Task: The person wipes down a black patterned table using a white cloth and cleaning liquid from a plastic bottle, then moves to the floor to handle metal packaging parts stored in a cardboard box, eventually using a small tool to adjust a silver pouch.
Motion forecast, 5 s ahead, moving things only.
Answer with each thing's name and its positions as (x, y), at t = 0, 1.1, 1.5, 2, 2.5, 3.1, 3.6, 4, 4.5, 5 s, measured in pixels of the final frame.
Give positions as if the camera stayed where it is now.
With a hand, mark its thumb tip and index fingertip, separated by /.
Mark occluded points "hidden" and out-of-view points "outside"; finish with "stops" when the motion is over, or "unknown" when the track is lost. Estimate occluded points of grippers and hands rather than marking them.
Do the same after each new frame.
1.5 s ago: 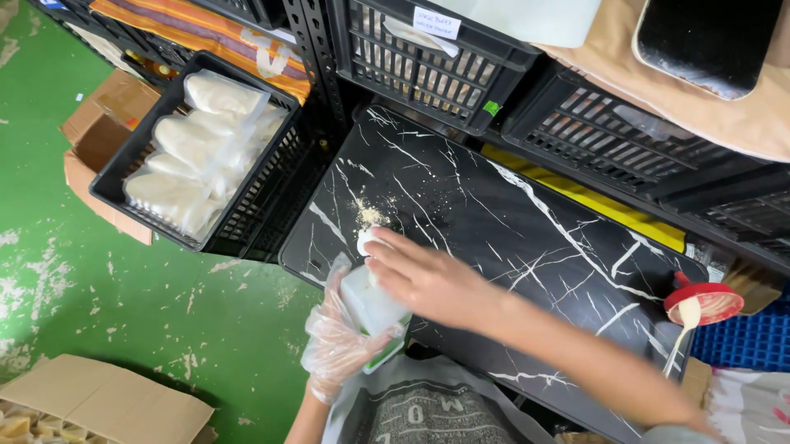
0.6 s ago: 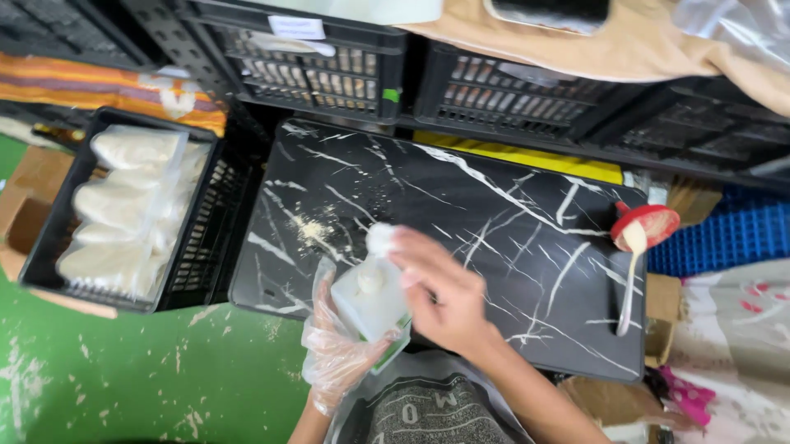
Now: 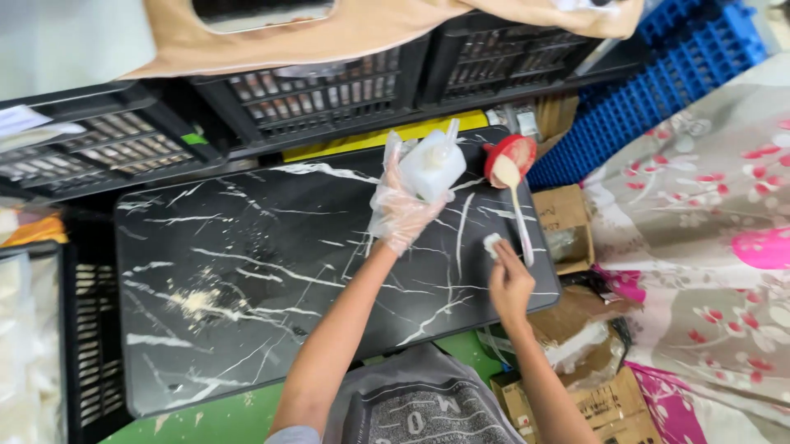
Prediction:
small white tissue wad: (492, 244) (396, 253) (361, 284) (312, 221) (315, 184) (259, 183) (223, 219) (140, 281) (186, 226) (184, 267)
left hand: (460, 184)/(407, 132) (227, 346)/(160, 327) (196, 363)/(149, 350) (131, 417)/(93, 414) (137, 417)/(80, 420) (114, 434)/(72, 443) outside/(146, 434) outside/(124, 436) (135, 438)/(130, 429) outside/(105, 429)
right hand: (501, 260)/(494, 245) (400, 267)/(408, 252) (373, 316)/(353, 289) (330, 242)/(312, 214) (330, 201)/(309, 176) (280, 189)/(251, 176) (249, 223)/(219, 215) (167, 281)/(136, 287) (211, 223)/(184, 227) (210, 261)/(184, 272)

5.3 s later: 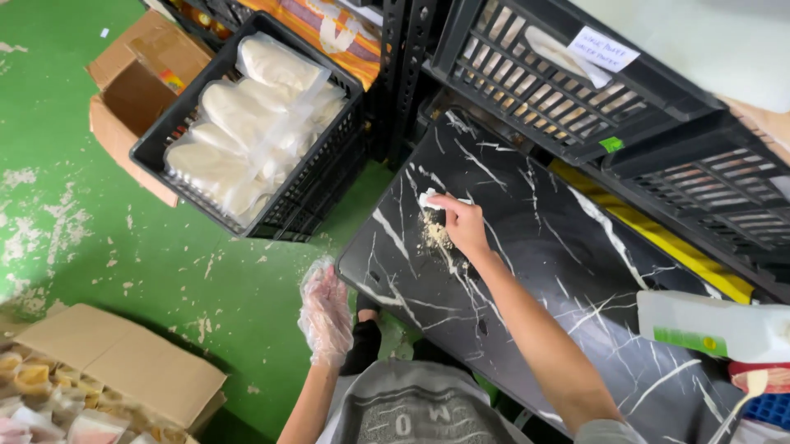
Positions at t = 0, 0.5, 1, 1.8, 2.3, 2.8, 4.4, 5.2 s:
small white tissue wad: (430, 200) (461, 200) (445, 226) (414, 215) (529, 246) (507, 257) (422, 251) (422, 251)
left hand: (343, 278)/(324, 264) (330, 277)/(317, 268) (330, 271)/(320, 264) (339, 266)/(326, 264) (328, 271)/(318, 265) (319, 277)/(316, 269) (292, 254)/(309, 240) (354, 231)/(343, 216)
right hand: (449, 205)/(423, 202) (479, 210)/(459, 201) (464, 238)/(444, 227) (434, 222)/(413, 219) (537, 264)/(529, 245) (511, 278)/(511, 257) outside (551, 301)/(568, 288)

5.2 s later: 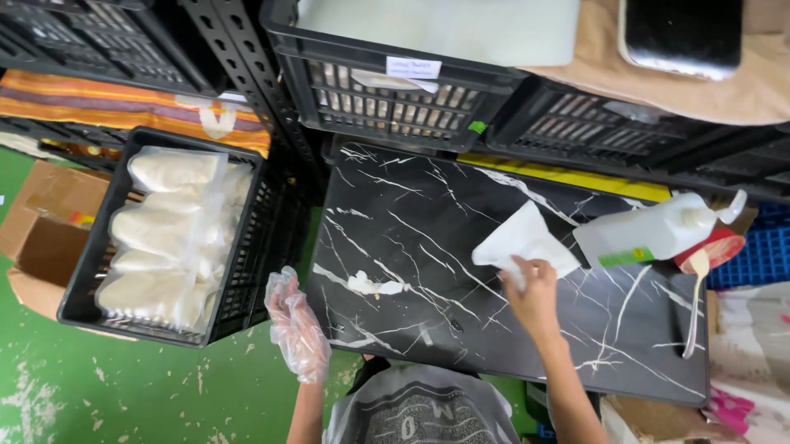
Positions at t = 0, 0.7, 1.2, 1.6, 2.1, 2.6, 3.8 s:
larger white paper towel: (525, 243) (463, 187) (353, 203) (383, 201) (340, 263) (558, 298) (342, 259)
left hand: (299, 295)/(284, 286) (293, 309)/(275, 304) (284, 308)/(276, 300) (292, 303)/(279, 300) (284, 303)/(285, 294) (296, 262)/(294, 244) (266, 267)/(299, 250)
right hand: (503, 275)/(512, 256) (444, 188)/(457, 164) (351, 216)/(328, 204) (396, 215)/(378, 203) (351, 266)/(325, 273) (552, 306)/(547, 286) (353, 266)/(345, 242)

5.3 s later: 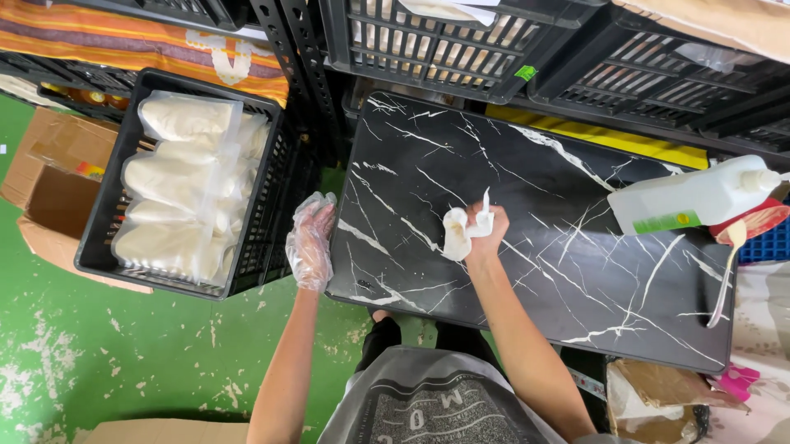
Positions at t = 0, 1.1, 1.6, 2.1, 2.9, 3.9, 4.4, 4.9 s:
larger white paper towel: (465, 229) (463, 249) (563, 226) (338, 281) (334, 240) (359, 291) (492, 279) (410, 275)
left hand: (307, 210)/(320, 201) (291, 216)/(312, 205) (286, 295)/(314, 259) (313, 304)/(316, 285) (344, 298)/(367, 297) (348, 291)/(372, 287) (357, 287)/(384, 284) (386, 286)/(413, 293)
right hand: (491, 203)/(478, 211) (468, 269)/(463, 248) (556, 235)/(549, 218) (362, 292)/(338, 283) (356, 242)/(332, 241) (381, 291)/(353, 292) (506, 292)/(497, 270) (434, 293)/(418, 272)

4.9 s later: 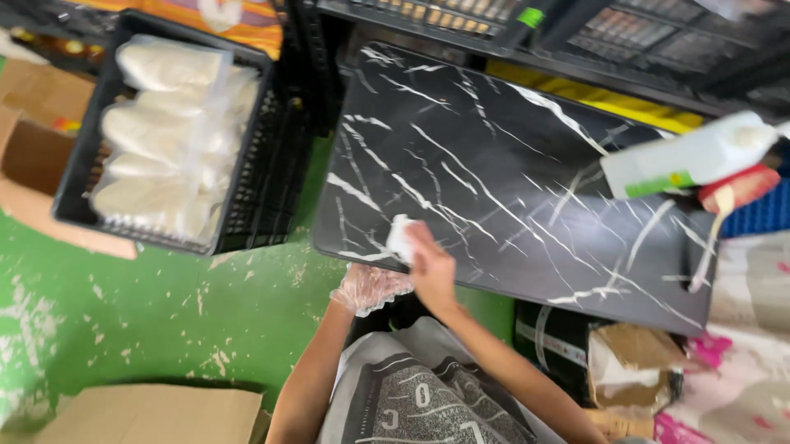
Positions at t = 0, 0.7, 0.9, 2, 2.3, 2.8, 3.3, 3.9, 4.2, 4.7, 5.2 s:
larger white paper towel: (401, 237) (587, 289) (535, 275) (466, 230) (330, 231) (512, 187) (370, 229) (366, 153) (323, 246) (306, 239) (306, 277)
left hand: (376, 253)/(403, 261) (446, 276)/(473, 289) (432, 273)/(456, 281) (319, 255)/(348, 260) (319, 251)/(340, 255) (313, 253)/(342, 271) (320, 246)/(346, 267) (322, 248)/(347, 268) (322, 241)/(346, 256) (321, 247)/(338, 258) (312, 275)/(310, 285)
right hand: (424, 256)/(409, 234) (585, 308)/(591, 290) (536, 297)/(541, 277) (458, 247)/(456, 226) (349, 248)/(333, 229) (514, 204)/(512, 187) (393, 244)/(374, 222) (388, 165)/(365, 150) (350, 250)/(322, 240) (332, 244)/(302, 235) (327, 285)/(312, 256)

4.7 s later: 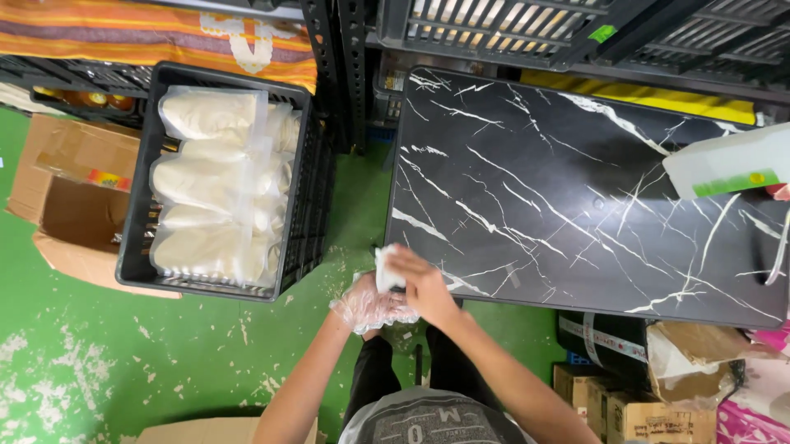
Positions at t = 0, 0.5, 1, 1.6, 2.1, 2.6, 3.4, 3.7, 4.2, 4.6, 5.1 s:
larger white paper towel: (389, 268) (408, 311) (454, 318) (476, 329) outside outside outside outside outside outside outside
left hand: (380, 265)/(398, 275) (393, 301)/(392, 312) (429, 296)/(438, 289) (454, 312)/(472, 300) outside/(272, 427) outside outside outside outside outside outside
right hand: (415, 269)/(386, 265) (427, 316)/(413, 290) (467, 335)/(458, 315) (543, 311)/(544, 291) (308, 428)/(298, 435) outside outside outside outside outside outside

